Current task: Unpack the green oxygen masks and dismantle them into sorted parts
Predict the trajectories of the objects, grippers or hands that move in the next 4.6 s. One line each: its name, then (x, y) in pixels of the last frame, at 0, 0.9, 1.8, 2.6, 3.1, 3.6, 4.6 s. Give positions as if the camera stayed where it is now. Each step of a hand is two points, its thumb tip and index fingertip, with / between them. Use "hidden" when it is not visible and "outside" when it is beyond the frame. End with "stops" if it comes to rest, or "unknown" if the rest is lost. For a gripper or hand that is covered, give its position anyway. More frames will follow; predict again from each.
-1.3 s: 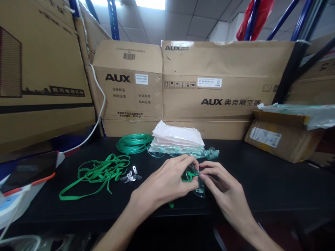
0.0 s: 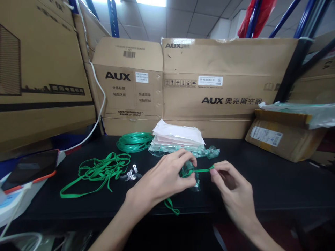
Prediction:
clear green oxygen mask with elastic strap: (191, 174) (203, 165) (194, 179) (192, 183) (191, 184) (192, 184) (197, 167)
coil of green oxygen tubing: hidden hidden hidden (134, 138) (131, 122) (157, 106) (178, 184)
left hand: (192, 175)/(196, 169) (196, 175)/(198, 161) (165, 151)/(164, 153) (126, 133)/(124, 130) (128, 114)/(125, 111) (143, 94)/(141, 94) (160, 217)/(167, 211)
right hand: (212, 169)/(213, 175) (202, 171)/(202, 160) (191, 183)/(187, 174) (189, 188)/(182, 176) (189, 188)/(182, 179) (189, 187)/(182, 177) (192, 174)/(191, 164)

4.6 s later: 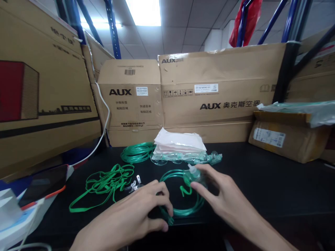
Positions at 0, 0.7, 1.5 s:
clear green oxygen mask with elastic strap: (197, 175) (218, 153) (201, 186)
left hand: (165, 229)/(170, 222) (178, 189)/(180, 191) (176, 186)/(180, 189)
right hand: (193, 182)/(192, 171) (208, 153)/(209, 151) (194, 192)/(188, 179)

